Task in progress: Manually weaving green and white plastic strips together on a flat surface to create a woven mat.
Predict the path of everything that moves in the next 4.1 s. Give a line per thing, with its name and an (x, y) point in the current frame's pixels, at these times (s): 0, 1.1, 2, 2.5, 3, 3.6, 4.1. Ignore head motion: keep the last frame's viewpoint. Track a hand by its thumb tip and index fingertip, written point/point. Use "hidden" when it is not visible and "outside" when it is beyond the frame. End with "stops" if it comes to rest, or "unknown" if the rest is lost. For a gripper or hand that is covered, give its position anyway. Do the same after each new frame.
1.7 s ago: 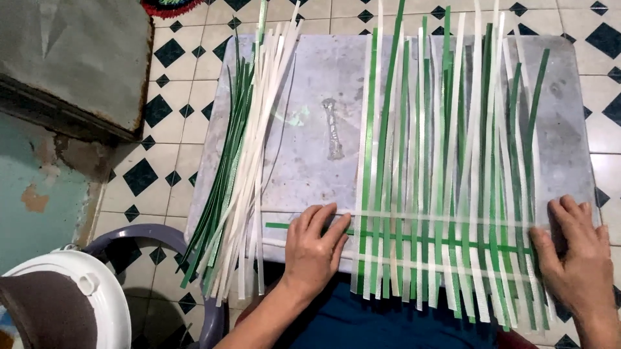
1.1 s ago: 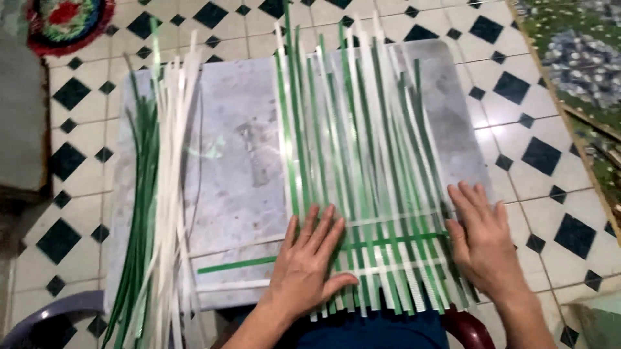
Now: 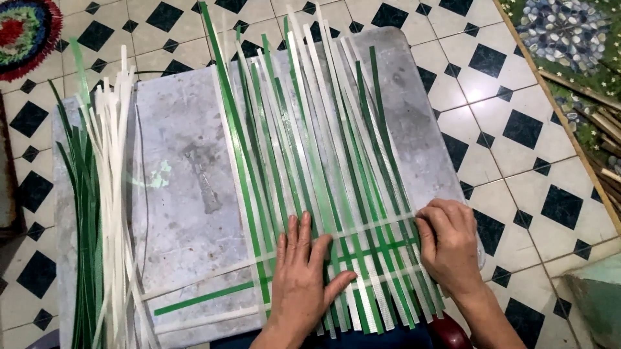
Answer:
partly woven green and white strip mat: (316, 186) (316, 186) (316, 186) (316, 186) (325, 196) (325, 193) (317, 178)
left hand: (354, 273)/(331, 239) (352, 275)/(328, 245) (355, 277)/(323, 246) (355, 277)/(316, 242) (368, 273)/(340, 205) (357, 261)/(332, 180) (363, 293)/(332, 200)
right hand: (419, 220)/(420, 215) (376, 242)/(376, 228) (378, 239)/(381, 231) (378, 239)/(381, 232) (391, 234)/(381, 206) (347, 216)/(327, 184) (338, 204)/(319, 167)

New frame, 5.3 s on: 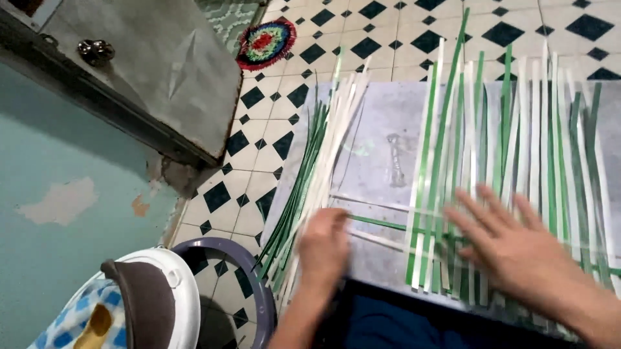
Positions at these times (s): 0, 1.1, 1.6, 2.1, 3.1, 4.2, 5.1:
dark green plastic strip: hidden hidden hidden hidden hidden (358, 134) (419, 133)
white plastic strip: hidden (360, 190) (372, 188) (370, 191) (348, 182) stops
left hand: (341, 222)/(345, 214) (352, 218)/(348, 216) (294, 195)/(292, 198) (297, 195)/(295, 202) (303, 156)/(301, 160) (370, 99)/(365, 104) (370, 227)/(372, 226)
right hand: (456, 257)/(444, 207) (401, 323)/(396, 291) (392, 319)/(387, 290) (371, 318)/(376, 283) (346, 286)/(352, 249) (409, 174)/(399, 167) (412, 127)/(415, 121)

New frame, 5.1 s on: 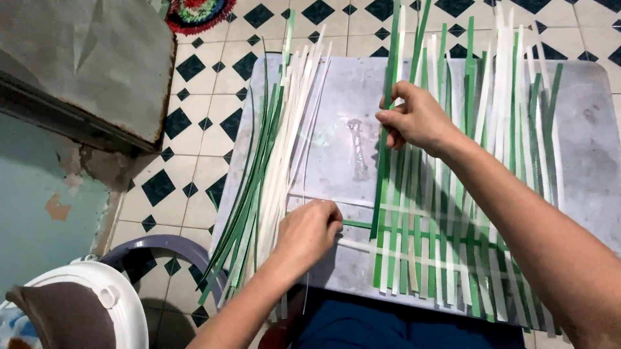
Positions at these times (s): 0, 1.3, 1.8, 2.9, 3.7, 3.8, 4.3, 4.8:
dark green plastic strip: (386, 121) (366, 138) (371, 139) (373, 147) (382, 172) (378, 174) (375, 174) (377, 169)
left hand: (336, 229)/(337, 228) (345, 225)/(340, 221) (363, 247)/(353, 240) (364, 244)/(359, 246) (365, 278)/(362, 240) (365, 278)/(363, 236) (374, 275)/(363, 229) (372, 268)/(367, 235)
right hand: (379, 115)/(381, 106) (358, 134)/(370, 123) (382, 136)/(372, 127) (367, 135)/(372, 122) (369, 164)/(372, 159) (371, 171)/(373, 165) (377, 210)/(365, 167) (377, 202)/(366, 166)

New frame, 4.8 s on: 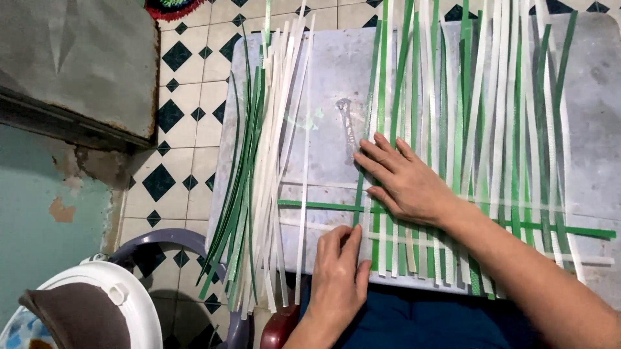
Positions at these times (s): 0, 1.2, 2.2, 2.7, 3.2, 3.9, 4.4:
left hand: (366, 259)/(359, 226) (374, 269)/(354, 233) (364, 269)/(371, 238) (358, 276)/(371, 239) (375, 266)/(370, 236) (374, 270)/(350, 236) (323, 257)/(316, 231)
right hand: (367, 191)/(354, 154) (373, 188)/(356, 160) (375, 182)/(359, 166) (376, 181)/(358, 164) (377, 180)/(361, 156) (367, 187)/(359, 174) (367, 193)/(358, 178)

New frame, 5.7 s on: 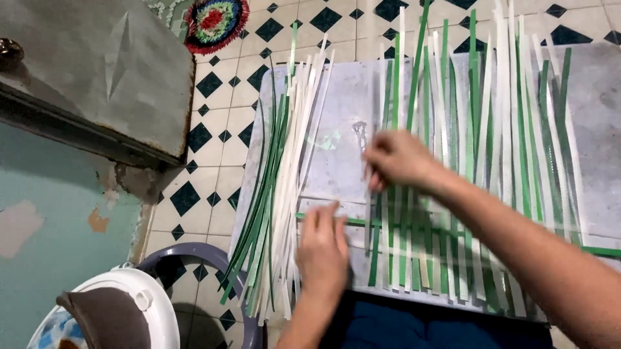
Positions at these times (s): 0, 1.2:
white plastic strip: (370, 131) (369, 113)
left hand: (340, 219)/(337, 204) (341, 216)/(339, 219)
right hand: (365, 153)/(364, 165) (363, 149)/(371, 136)

